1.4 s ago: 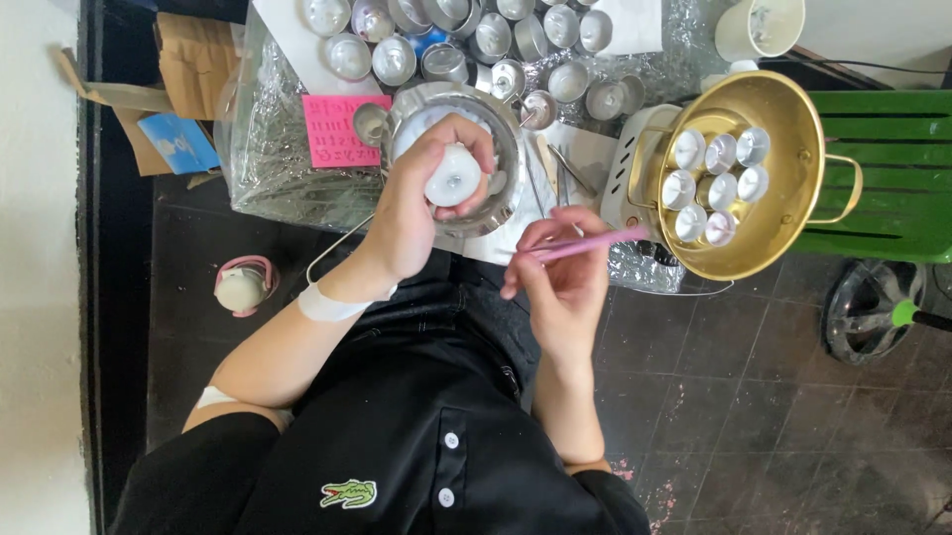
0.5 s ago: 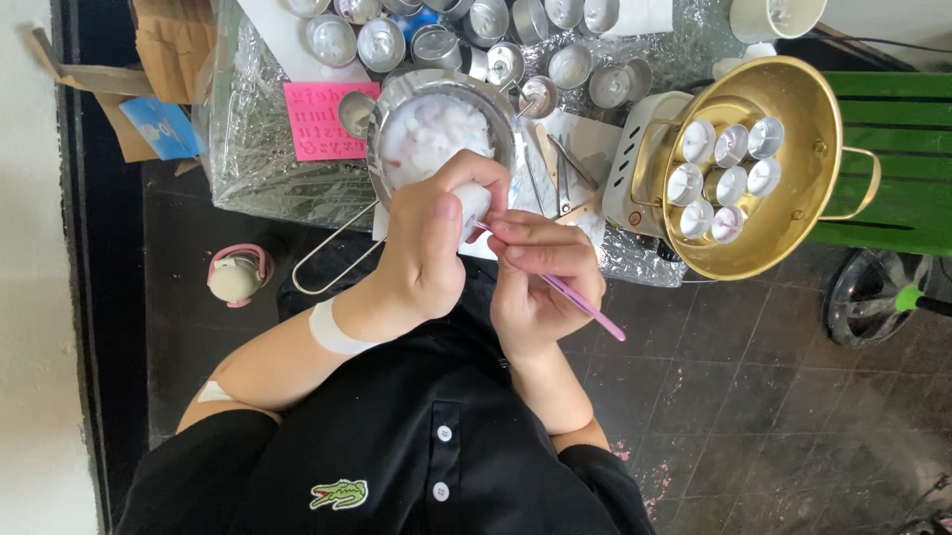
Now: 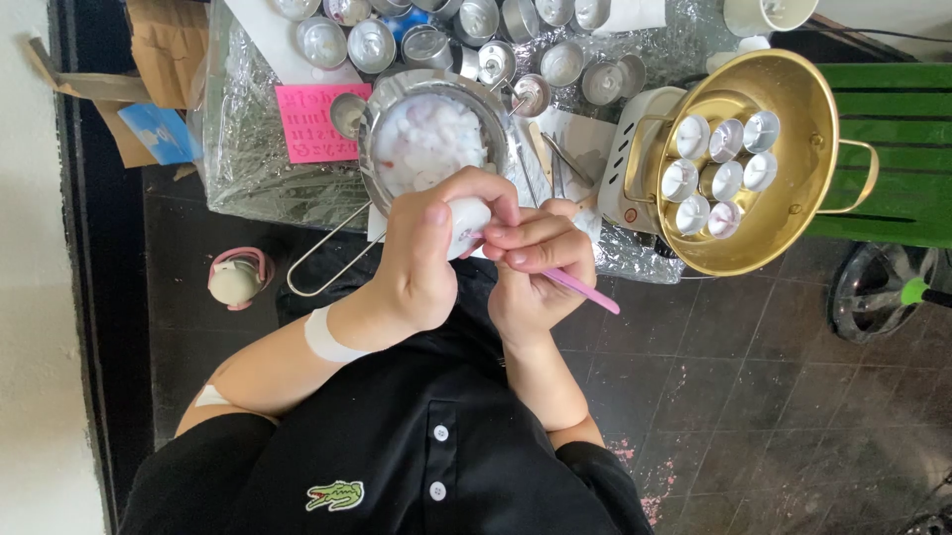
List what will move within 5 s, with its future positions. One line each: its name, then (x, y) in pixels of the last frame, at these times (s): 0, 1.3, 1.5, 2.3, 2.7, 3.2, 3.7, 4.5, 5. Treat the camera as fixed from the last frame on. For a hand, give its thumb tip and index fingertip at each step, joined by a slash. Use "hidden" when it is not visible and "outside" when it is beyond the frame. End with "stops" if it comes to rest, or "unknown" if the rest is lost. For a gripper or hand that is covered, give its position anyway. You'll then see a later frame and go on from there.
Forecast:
white wax tealight candle: (466, 224) (473, 222) (476, 220) (482, 228) (490, 222) (493, 230) (501, 243) (497, 232) (496, 225)
pink tweezers: (558, 276) (571, 286) (566, 291) (564, 265) (582, 286) (573, 282) (550, 291) (563, 267) (566, 296)
left hand: (436, 200)/(504, 213) (433, 189)/(515, 195) (451, 194)/(518, 192) (467, 191)/(531, 219) (472, 185)/(544, 194) (479, 201)/(541, 203) (482, 222)/(543, 207) (482, 205)/(546, 200) (481, 209)/(540, 187)
right hand: (491, 236)/(522, 254) (511, 242)/(547, 253) (500, 240)/(535, 256) (498, 248)/(530, 260) (512, 242)/(545, 257) (499, 250)/(537, 261) (504, 271)/(530, 276) (540, 261)/(550, 258) (502, 257)/(547, 265)

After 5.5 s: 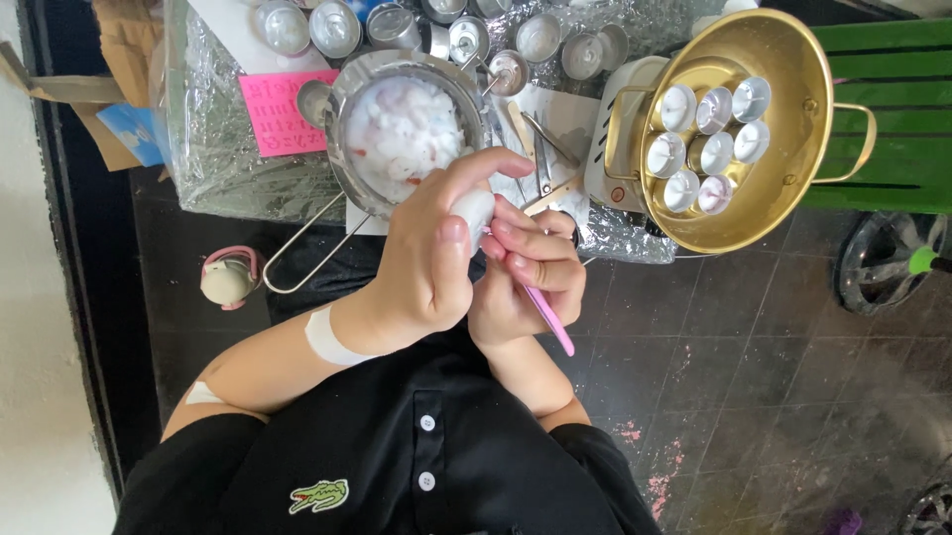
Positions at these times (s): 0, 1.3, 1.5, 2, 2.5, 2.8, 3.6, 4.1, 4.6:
white wax tealight candle: (473, 217) (470, 233) (474, 227) (475, 224) (474, 203) (470, 204) (482, 217) (479, 218) (458, 198)
pink tweezers: (534, 294) (546, 265) (561, 276) (605, 287) (582, 308) (509, 304) (580, 239) (622, 234) (618, 247)
left hand: (461, 216)/(517, 166) (451, 223)/(509, 183) (452, 218)/(506, 177) (456, 215)/(512, 180) (471, 208)/(503, 171) (468, 206)/(501, 178) (484, 209)/(499, 196) (471, 198)/(501, 200) (441, 179)/(482, 181)
right hand: (493, 232)/(521, 261) (499, 244)/(531, 249) (493, 256)/(542, 248) (535, 252)/(569, 247) (484, 218)/(548, 261) (491, 206)/(522, 246) (509, 214)/(539, 227) (513, 231)/(549, 237) (499, 214)/(565, 220)

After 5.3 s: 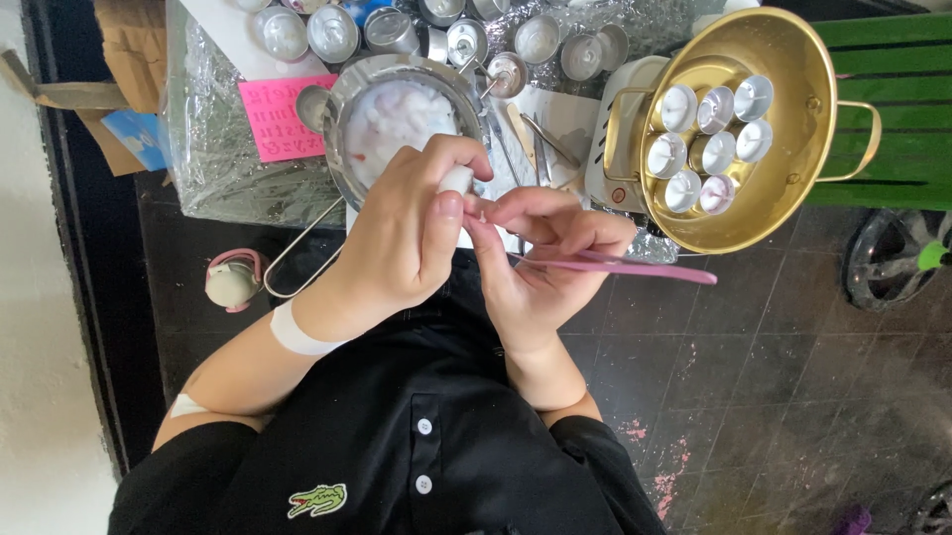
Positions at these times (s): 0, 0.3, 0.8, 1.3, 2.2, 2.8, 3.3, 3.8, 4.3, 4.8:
white wax tealight candle: (455, 186) (464, 186) (468, 195) (457, 190) (265, 87) (315, 117) (389, 175) (431, 196) (433, 187) (438, 170)
pink tweezers: (617, 266) (623, 228) (598, 277) (620, 226) outside (444, 199) (525, 213) (520, 237) (538, 298) (474, 283)
left hand: (455, 189)/(480, 170) (466, 196)/(488, 171) (460, 186)/(488, 182) (440, 164)/(494, 164) (208, 48)/(307, 66) (257, 78)/(362, 72) (367, 159)/(421, 136) (414, 173)/(461, 143) (414, 163)/(470, 143) (432, 165)/(474, 138)
right hand: (473, 218)/(561, 229) (468, 217)/(556, 206) (483, 227)/(550, 243) (490, 238)/(565, 224) outside (357, 130)/(423, 189) (406, 198)/(470, 205) (458, 201)/(482, 221) (446, 190)/(517, 243) (460, 186)/(489, 216)

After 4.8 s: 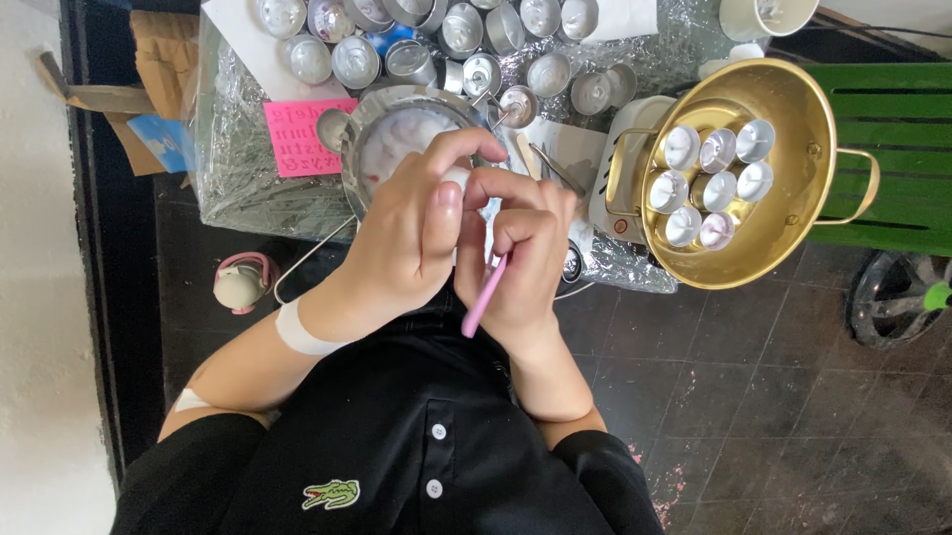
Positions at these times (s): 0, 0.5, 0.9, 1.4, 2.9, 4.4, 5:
white wax tealight candle: (457, 184) (455, 197) (459, 208) (464, 225) (457, 214) (471, 196) (469, 197)
pink tweezers: (485, 293) (618, 264) (562, 270) (573, 247) (558, 267) (545, 266) (549, 223)
left hand: (452, 180)/(491, 155) (426, 158)/(498, 177) (441, 163)/(512, 186) (447, 177)/(512, 208) (440, 164)/(510, 149) (463, 184)/(474, 119) (475, 200)/(475, 128)
right hand: (475, 200)/(502, 230) (593, 258)/(570, 220) (500, 247)/(545, 237) (517, 234)/(533, 235) (507, 247)/(531, 235) (484, 212)/(522, 246) (484, 224)/(505, 234)

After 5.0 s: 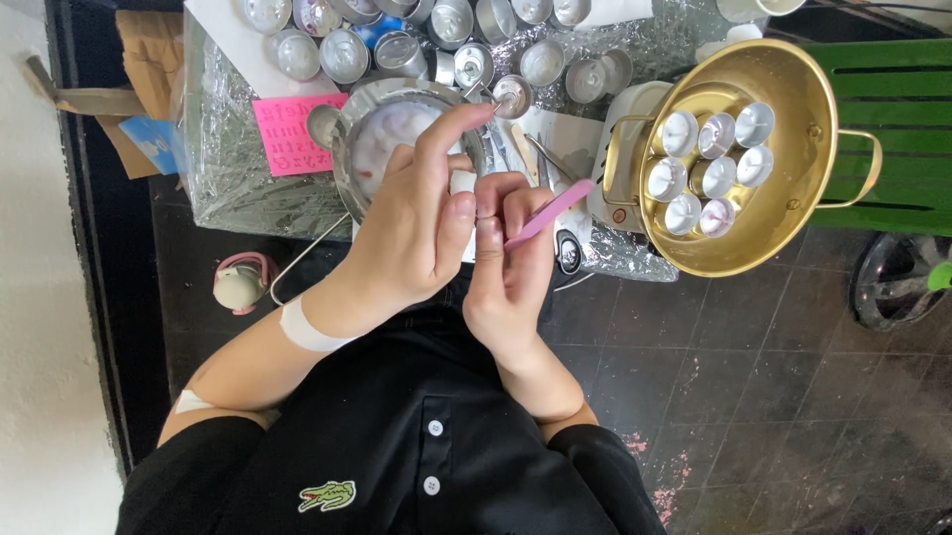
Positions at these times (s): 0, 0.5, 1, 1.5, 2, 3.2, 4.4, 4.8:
white wax tealight candle: (463, 189) (455, 187) (455, 194) (468, 180) (469, 187) (441, 171) (454, 170) (433, 141)
pink tweezers: (547, 214) (575, 198) (558, 200) (541, 268) (520, 222) (548, 186) (526, 155) (533, 124)
left hand: (469, 192)/(467, 117) (454, 177)/(478, 125) (432, 152)/(505, 138) (450, 171)/(493, 127) (478, 192)/(485, 129) (465, 199)/(440, 153) (443, 154)/(435, 150) (426, 151)/(410, 139)
right hand: (480, 217)/(502, 226) (517, 225)/(538, 222) (537, 192)/(552, 196) (475, 213)/(526, 269) (480, 209)/(501, 217) (504, 186)/(541, 199) (466, 178)/(499, 183) (463, 144)/(504, 139)

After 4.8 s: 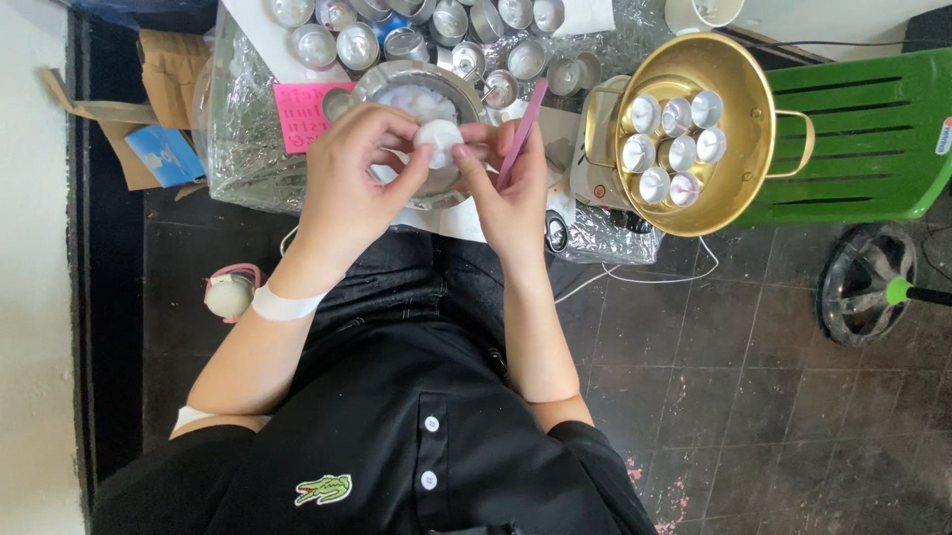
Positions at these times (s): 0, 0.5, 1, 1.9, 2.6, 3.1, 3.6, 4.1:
pink tweezers: (521, 134) (509, 163) (501, 148) (496, 138) (491, 137) (510, 120) (516, 139) (516, 139)
left hand: (432, 149)/(419, 139) (415, 115)/(415, 94) (410, 154)/(404, 133) (422, 155)/(429, 125) (418, 149)/(428, 136) (405, 147)/(433, 116) (430, 163)/(435, 151) (396, 147)/(418, 125)
right hand: (462, 150)/(496, 145) (497, 162)/(492, 157) (503, 170)/(518, 144) (486, 171)/(501, 141) (490, 179)/(496, 163) (519, 207)/(512, 148) (503, 219)/(511, 199) (555, 215)/(556, 179)

